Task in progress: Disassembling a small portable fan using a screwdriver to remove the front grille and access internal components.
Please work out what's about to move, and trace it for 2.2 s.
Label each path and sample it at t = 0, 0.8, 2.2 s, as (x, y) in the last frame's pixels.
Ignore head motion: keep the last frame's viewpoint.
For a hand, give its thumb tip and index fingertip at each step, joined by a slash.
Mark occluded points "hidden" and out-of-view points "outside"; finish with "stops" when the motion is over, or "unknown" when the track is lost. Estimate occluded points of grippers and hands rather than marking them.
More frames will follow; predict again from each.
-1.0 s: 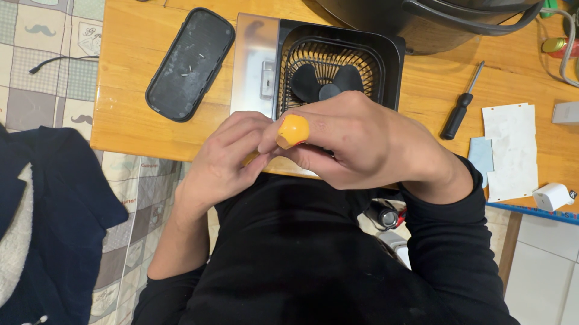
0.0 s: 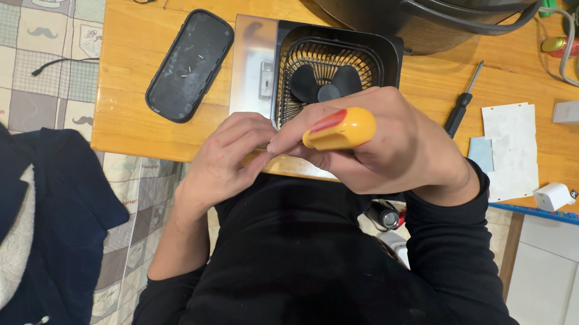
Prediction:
yellow and red screwdriver: (321, 134) (491, 58) (507, 123)
left hand: (276, 150)/(277, 141) (194, 81)/(190, 78) (239, 144)/(240, 147)
right hand: (294, 144)/(276, 143) (429, 63)/(437, 53) (507, 133)/(498, 122)

